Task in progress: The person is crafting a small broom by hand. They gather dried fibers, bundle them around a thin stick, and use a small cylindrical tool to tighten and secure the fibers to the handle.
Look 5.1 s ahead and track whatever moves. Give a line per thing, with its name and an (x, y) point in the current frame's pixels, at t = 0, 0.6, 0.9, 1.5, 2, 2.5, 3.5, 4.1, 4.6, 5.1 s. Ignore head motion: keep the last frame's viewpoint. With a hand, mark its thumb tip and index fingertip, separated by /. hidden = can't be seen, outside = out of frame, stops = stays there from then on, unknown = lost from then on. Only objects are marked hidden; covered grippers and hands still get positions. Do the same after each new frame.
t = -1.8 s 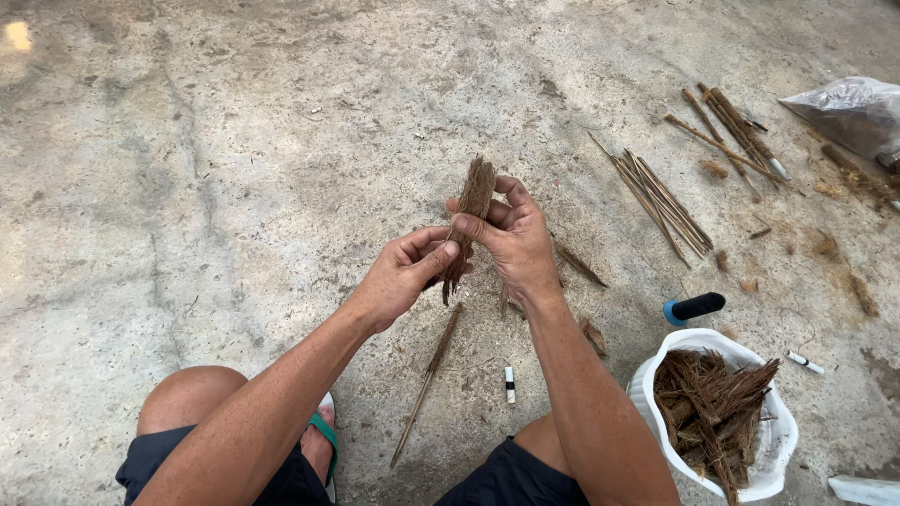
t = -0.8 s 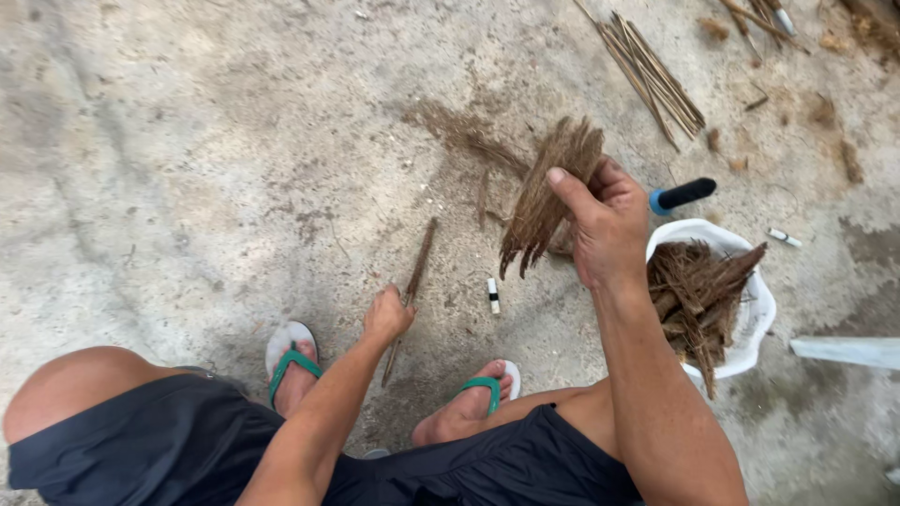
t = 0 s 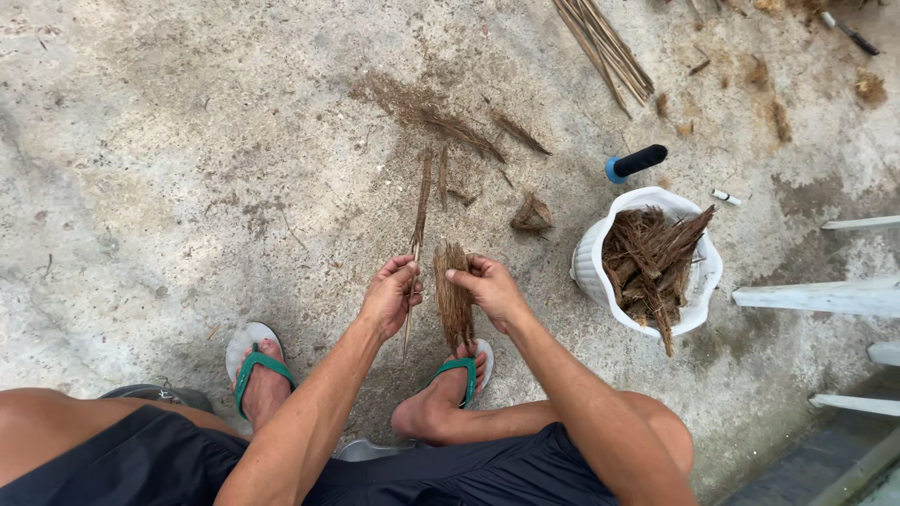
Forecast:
broad piece of brown palm fiber: (453, 295) (430, 285) stops
thin fiber-wrapped stick: (416, 253) (430, 241) (440, 239) (438, 232) (437, 229) (440, 230) (453, 229) (456, 228) (454, 232) (450, 224)
left hand: (414, 266)/(412, 259) (415, 251)/(424, 249) (429, 261)/(433, 253) (424, 257)/(428, 249) (417, 256)/(421, 247) (418, 258)/(421, 248) (431, 261)/(437, 250) (434, 263)/(434, 258) (430, 263)/(428, 248) (426, 260)/(428, 241)
right hand: (450, 275)/(447, 266) (440, 262)/(439, 252) (444, 263)/(443, 254) (443, 259)/(444, 249) (446, 256)/(439, 247) (446, 256)/(448, 250) (457, 255)/(460, 243) (458, 252)/(462, 245) (462, 250)/(459, 247) (448, 255)/(455, 241)

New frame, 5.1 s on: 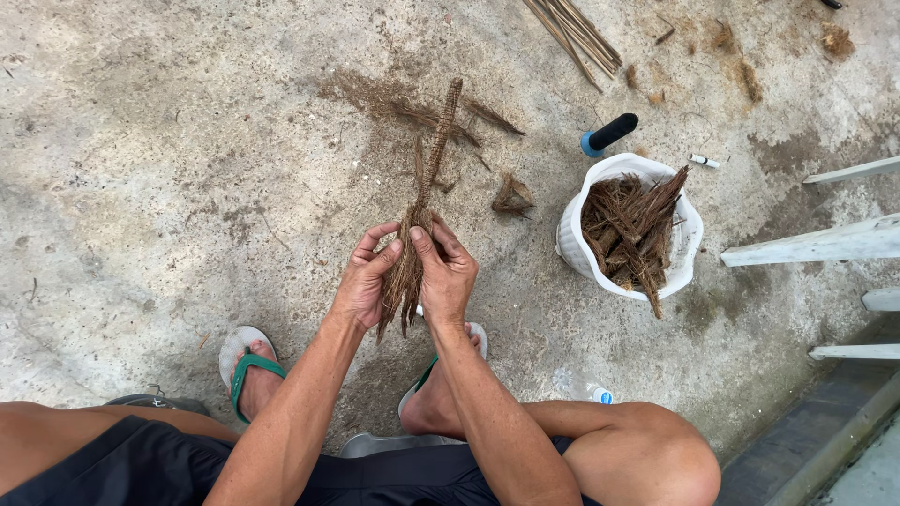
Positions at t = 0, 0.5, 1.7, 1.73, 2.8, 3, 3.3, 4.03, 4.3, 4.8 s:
broad piece of brown palm fiber: (404, 273) (405, 271) (406, 273) (406, 273) (413, 260) (414, 252) (423, 249) (423, 248) (426, 250) (414, 265)
thin fiber-wrapped stick: (419, 208) (428, 215) (428, 214) (429, 214) (434, 206) (441, 208) (444, 206) (443, 202) (445, 209) (442, 209)
left hand: (397, 246)/(397, 227) (405, 247)/(405, 225) (405, 248)/(413, 225) (405, 248)/(413, 225) (418, 245)/(417, 242) (429, 253)/(423, 245) (419, 247)/(423, 230) (416, 245)/(420, 219) (418, 251)/(430, 226) (424, 240)/(427, 231)
right hand: (419, 239)/(425, 224) (430, 234)/(436, 223) (433, 235)/(445, 206) (433, 236)/(445, 206) (427, 238)/(420, 223) (423, 237)/(426, 229) (440, 232)/(438, 215) (445, 228)/(453, 210) (440, 229)/(451, 218) (440, 232)/(444, 221)

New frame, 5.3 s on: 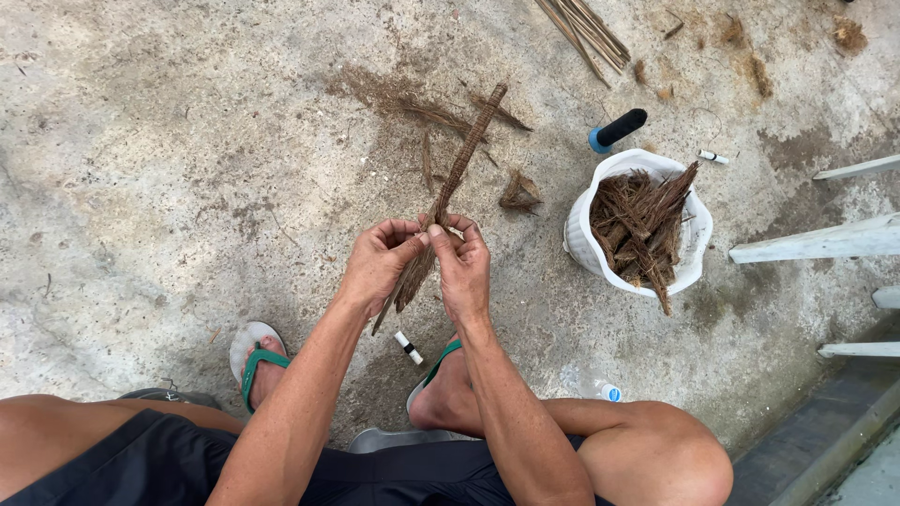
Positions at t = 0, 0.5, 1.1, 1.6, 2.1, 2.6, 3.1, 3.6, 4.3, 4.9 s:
broad piece of brown palm fiber: (416, 268) (424, 274) (423, 266) (420, 259) (421, 260) (421, 258) (419, 257) (411, 254) (344, 233) (389, 268)
thin fiber-wrapped stick: (439, 208) (445, 214) (443, 206) (433, 199) (428, 201) (427, 201) (424, 198) (406, 194) (326, 199) (396, 203)
narrow strip of brown fiber: hidden hidden hidden hidden hidden hidden hidden hidden (364, 264) (477, 184)
left hand: (426, 238)/(423, 230) (435, 244)/(432, 240) (428, 240)/(434, 238) (422, 236)/(426, 234) (423, 237)/(426, 236) (423, 238)/(425, 236) (423, 235)/(421, 234) (408, 224)/(407, 223) (334, 207)/(332, 207) (394, 228)/(395, 226)
right hand: (437, 233)/(440, 221) (445, 228)/(453, 220) (438, 227)/(445, 217) (443, 227)/(445, 219) (437, 230)/(439, 222) (437, 234)/(439, 224) (439, 236)/(440, 226) (432, 243)/(433, 233) (375, 304)/(365, 295) (464, 220)/(465, 214)

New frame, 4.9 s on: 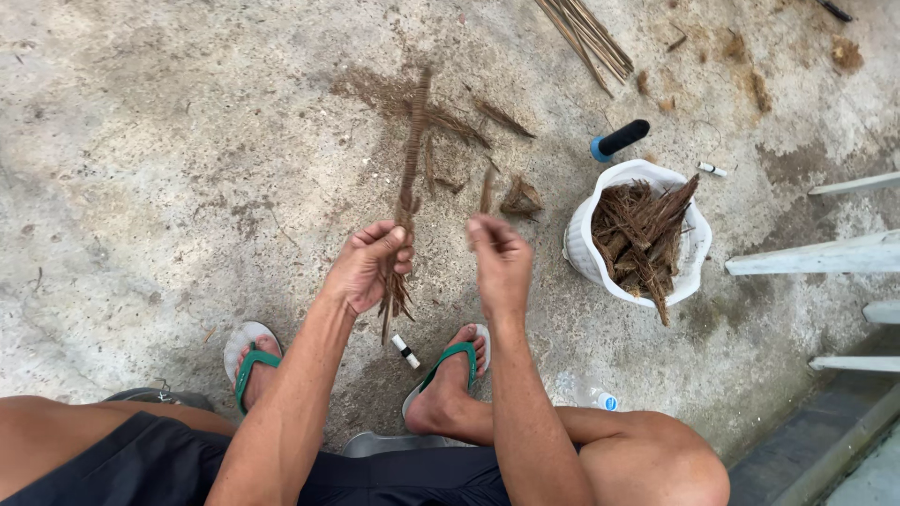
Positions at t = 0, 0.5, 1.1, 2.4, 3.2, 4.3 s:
broad piece of brown palm fiber: (394, 271) (412, 277) (393, 295) (383, 292) (386, 277) (364, 292)
thin fiber-wrapped stick: (404, 207) (437, 204) (441, 229) (428, 235) (422, 235) (403, 247)
narrow strip of brown fiber: (487, 191) (506, 202) stops
left hand: (400, 231)/(401, 229) (418, 239)/(426, 238) (416, 261)/(417, 246) (406, 258)/(415, 239) (404, 259)/(415, 248) (392, 259)/(401, 248)
right hand: (471, 226)/(471, 220) (444, 254)/(438, 224) (456, 244)/(452, 235) (446, 251)/(453, 235) (429, 251)/(441, 237) (418, 262)/(417, 246)

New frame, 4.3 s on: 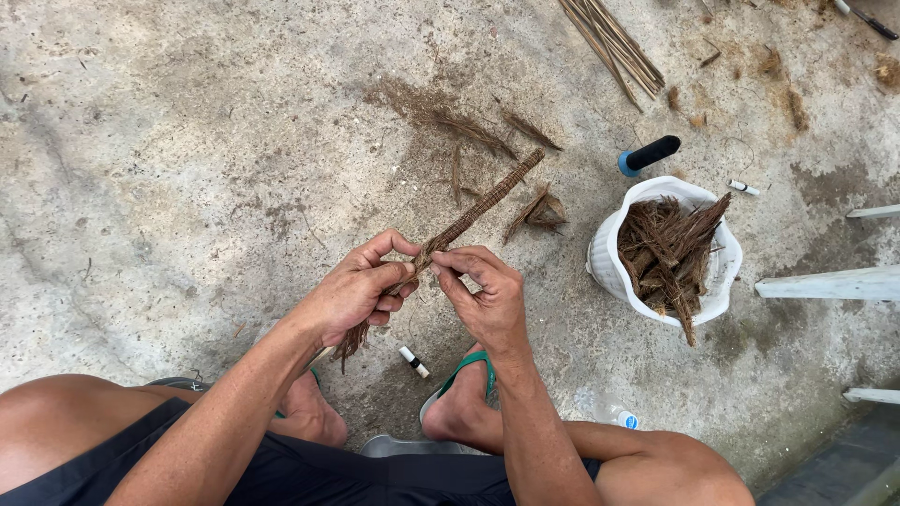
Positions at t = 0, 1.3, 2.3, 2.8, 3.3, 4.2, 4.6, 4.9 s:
broad piece of brown palm fiber: (382, 299) (347, 320) (357, 305) (372, 296) (376, 289) (368, 278) stops
thin fiber-wrapped stick: (422, 257) (408, 290) (400, 293) (407, 284) (412, 283) (416, 269) stops
left hand: (410, 268)/(419, 257) (390, 299)/(397, 289) (403, 310)/(396, 300) (405, 299)/(397, 293) (405, 289)/(401, 290) (406, 282)/(423, 262) (401, 280)/(420, 267) (400, 276)/(419, 265)
right hand: (435, 272)/(435, 257) (416, 304)/(412, 294) (432, 306)/(398, 302) (434, 301)/(407, 290) (421, 296)/(422, 278) (428, 276)/(440, 246) (423, 285)/(421, 240) (428, 287)/(427, 255)

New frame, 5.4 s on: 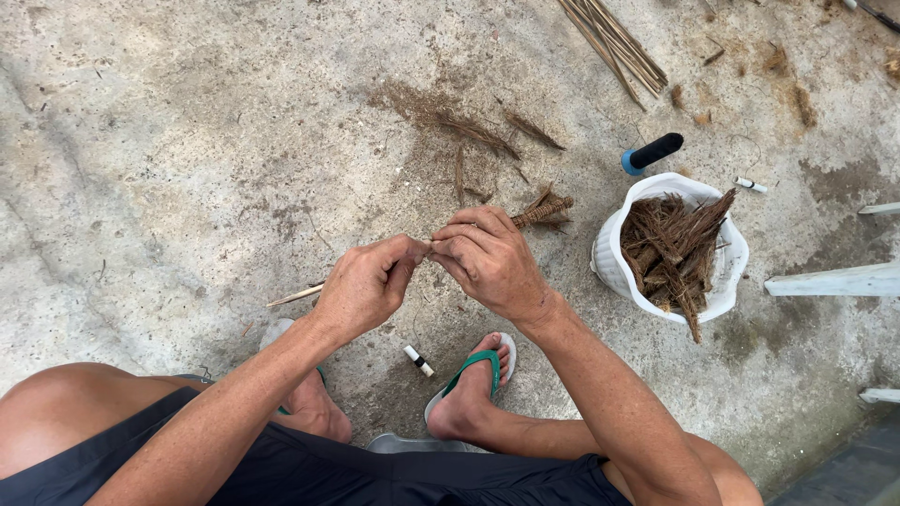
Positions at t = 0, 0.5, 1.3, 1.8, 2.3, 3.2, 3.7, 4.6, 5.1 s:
broad piece of brown palm fiber: (384, 266) (383, 266) (352, 241) (323, 231) (320, 235) (263, 243) (333, 321) (200, 223) (227, 284)
thin fiber-wrapped stick: (422, 253) (421, 253) (389, 225) (366, 209) (397, 205) (341, 269) (415, 338) (309, 240) (363, 326)
small white tube spool with black thread: (419, 360) (419, 360) (419, 360) (399, 336) (416, 294) (708, 306) (503, 197) hidden (529, 165)
left hand: (412, 262)/(422, 256) (424, 265)/(422, 260) (390, 229)/(392, 224) (365, 217)/(369, 214) (388, 225)/(392, 212) (374, 293)/(377, 291) (385, 354)/(400, 350) (329, 260)/(338, 254) (374, 353)/(379, 343)
right hand: (433, 260)/(441, 250) (432, 261)/(438, 259) (413, 346)/(425, 329) (409, 341)/(399, 324) (406, 246)/(413, 201) (613, 204)/(597, 218) (489, 155)/(501, 195) (476, 262)/(465, 234) (497, 106)/(520, 141)

